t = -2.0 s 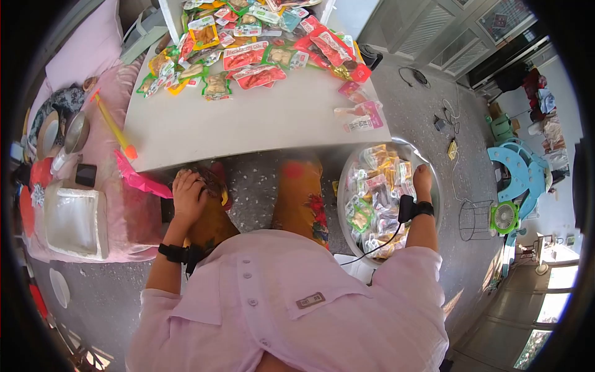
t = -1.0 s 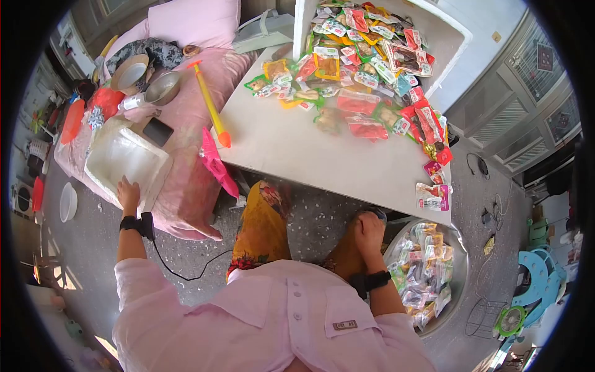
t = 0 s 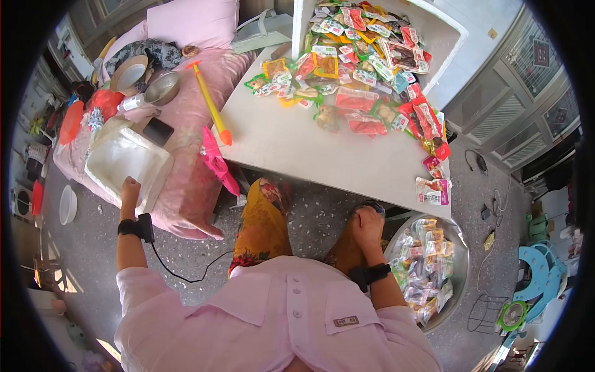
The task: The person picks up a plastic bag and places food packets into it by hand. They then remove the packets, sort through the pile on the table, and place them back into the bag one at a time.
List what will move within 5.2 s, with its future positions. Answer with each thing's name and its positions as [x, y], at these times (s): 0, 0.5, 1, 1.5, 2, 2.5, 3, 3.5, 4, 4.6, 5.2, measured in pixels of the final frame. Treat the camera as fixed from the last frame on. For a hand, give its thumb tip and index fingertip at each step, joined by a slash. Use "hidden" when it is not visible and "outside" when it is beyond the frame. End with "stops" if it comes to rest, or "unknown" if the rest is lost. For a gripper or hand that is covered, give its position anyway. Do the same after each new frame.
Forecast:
clear plastic bag: [128, 167] [188, 125] [284, 148] [290, 139] [280, 131] [277, 131] [273, 131] [276, 136] [279, 139] [282, 138] [275, 140]
red snack packet: [365, 125] [365, 125] [365, 125] [365, 125] [368, 125] [356, 147] [337, 163] [338, 174] [336, 164] [284, 133] [279, 135]
left hand: [136, 183]/[135, 185] [206, 163]/[199, 168] [301, 182]/[297, 183] [301, 166]/[297, 163] [302, 157]/[300, 156] [301, 157]/[300, 157] [302, 157]/[300, 157] [303, 158]/[300, 158] [309, 160]/[309, 158] [311, 159]/[313, 155] [307, 163]/[306, 161]
right hand: [358, 216]/[359, 212] [350, 210]/[352, 206] [316, 165]/[314, 166] [302, 157]/[300, 158] [354, 131]/[360, 119] [342, 160]/[344, 154] [344, 157]/[356, 146] [359, 167]/[358, 170] [356, 157]/[356, 161] [317, 146]/[313, 146] [356, 140]/[362, 140]

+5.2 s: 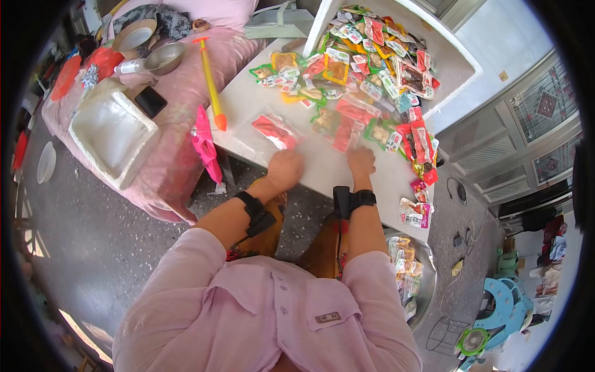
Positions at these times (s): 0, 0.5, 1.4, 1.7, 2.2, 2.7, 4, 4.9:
red snack packet: [276, 130] [275, 133] [275, 138] [273, 144] [272, 137] [272, 131] [267, 137] [271, 140]
red snack packet: [348, 135] [348, 162] [290, 146] [281, 149] [276, 139] [276, 133] hidden hidden
red snack packet: [358, 109] [358, 109] [358, 109] [358, 109] [358, 109] [356, 108] [334, 180] [289, 148]
left hand: [300, 165]/[299, 163] [299, 162]/[299, 160] [313, 170]/[313, 165] [312, 169]/[311, 167] [301, 166]/[304, 163] [303, 168]/[305, 163] [302, 152]/[303, 143] [312, 178]/[313, 171]
right hand: [352, 150]/[357, 152] [367, 176]/[366, 174] [318, 162]/[316, 161] [315, 164]/[313, 159] [353, 135]/[356, 133] [368, 115]/[381, 112] [351, 195]/[351, 185] [311, 175]/[311, 176]

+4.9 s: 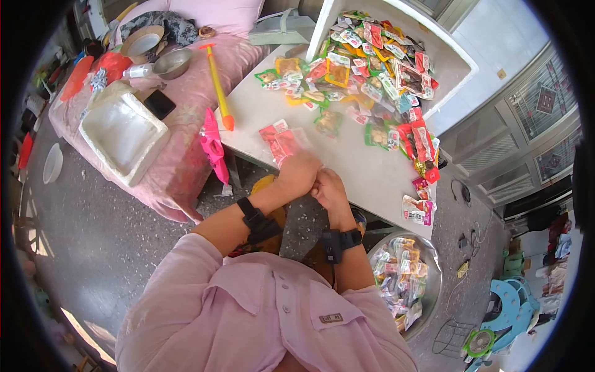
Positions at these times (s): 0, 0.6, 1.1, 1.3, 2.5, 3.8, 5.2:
clear plastic bag: [284, 142] [288, 142] [297, 146] [305, 152] [404, 256] [406, 282] [406, 282]
red snack packet: [293, 146] [288, 140] [293, 155] [296, 164] [402, 261] [408, 282] [408, 282]
left hand: [315, 174]/[316, 167] [296, 184]/[305, 169] [289, 151]/[299, 142] [297, 134]/[302, 130] [280, 207]/[284, 201] [141, 141]/[135, 127] [169, 107]/[164, 110]
right hand: [315, 172]/[315, 173] [323, 168]/[322, 164] [328, 164]/[342, 144] [327, 162]/[336, 135] [411, 271]/[410, 271] [346, 221]/[348, 216] [344, 220]/[345, 216]

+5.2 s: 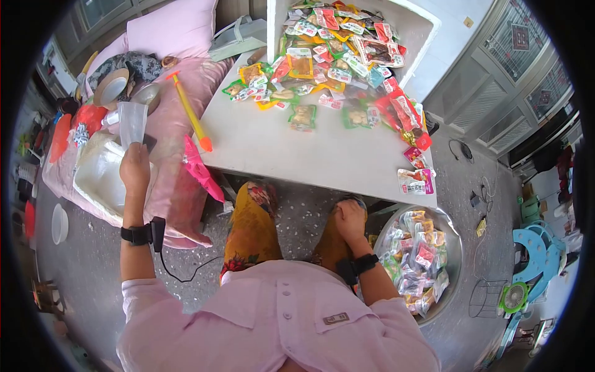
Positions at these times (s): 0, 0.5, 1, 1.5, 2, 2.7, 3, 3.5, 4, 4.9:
clear plastic bag: [132, 124] [260, 154] [267, 154] [266, 156] [260, 165] [255, 139] [261, 135] [254, 138] stops
green snack packet: [302, 116] [302, 116] [302, 116] [302, 116] [302, 116] [302, 116] [302, 116] [302, 116] [303, 126] [315, 159]
left hand: [144, 147]/[140, 151] [285, 177]/[278, 176] [297, 178]/[293, 180] [293, 174]/[295, 178] [290, 175]/[291, 176] [280, 157]/[278, 155] [284, 159]/[282, 159] [283, 156]/[280, 157] [283, 157]/[280, 156] [288, 153]/[285, 151]
right hand: [340, 210]/[341, 206] [317, 185]/[316, 183] [298, 164]/[296, 167] [292, 166]/[289, 167] [295, 166]/[291, 169] [300, 140]/[304, 139] [301, 125]/[317, 132] [325, 135]/[329, 130] [312, 138]/[310, 138] [329, 156]/[324, 152]

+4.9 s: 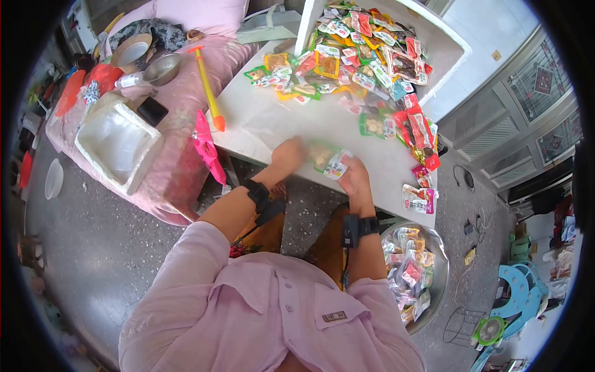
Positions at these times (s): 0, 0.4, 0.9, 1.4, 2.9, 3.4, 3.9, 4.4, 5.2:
green snack packet: [328, 159] [309, 143] [292, 124] [290, 122] [285, 131] [284, 128] [281, 124] [281, 120] [274, 111]
green snack packet: [377, 126] [377, 126] [377, 126] [375, 123] [323, 172] [299, 156] [275, 138] [269, 133] [268, 131]
left hand: [302, 148]/[299, 145] [310, 154]/[307, 153] [307, 156]/[309, 154] [301, 157]/[301, 154] [310, 155]/[308, 153] [308, 163]/[311, 157] [307, 164]/[307, 159] [303, 162]/[303, 157] [301, 167]/[302, 158]
right hand: [342, 159]/[337, 153] [328, 149]/[325, 148] [319, 140]/[317, 138] [371, 137]/[376, 126] [324, 157]/[322, 159] [312, 159]/[309, 150] [305, 154]/[301, 149] [328, 147]/[325, 145] [316, 94]/[316, 97]

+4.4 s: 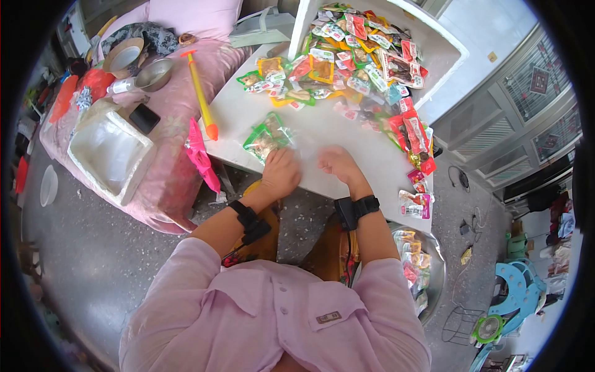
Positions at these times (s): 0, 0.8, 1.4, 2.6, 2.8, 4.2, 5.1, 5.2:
clear plastic bag: [275, 142] [270, 139] [269, 139] [271, 144] [273, 152] [272, 147] [280, 157] [281, 157]
green snack packet: [275, 131] [271, 129] [268, 131] [273, 137] [272, 144] [272, 141] [270, 153] [268, 153]
green snack packet: [263, 143] [261, 136] [260, 136] [263, 144] [264, 150] [264, 150] [267, 163] [265, 164]
green snack packet: hidden hidden hidden [366, 165] [359, 174] [325, 174] [293, 154] [289, 155]
green snack packet with white label: [292, 97] [292, 97] [294, 115] [297, 122] stops
left hand: [298, 172]/[298, 166] [296, 176]/[297, 167] [297, 176]/[297, 166] [296, 175]/[298, 165] [315, 186]/[314, 161] [293, 171]/[293, 167] [305, 189]/[306, 185] [302, 190]/[305, 186]
right hand: [324, 155]/[320, 153] [311, 100]/[310, 103] [324, 99]/[325, 101] [388, 165]/[388, 164] [383, 179]/[384, 176] [339, 173]/[338, 171] [310, 167]/[307, 162] [308, 179]/[303, 176]

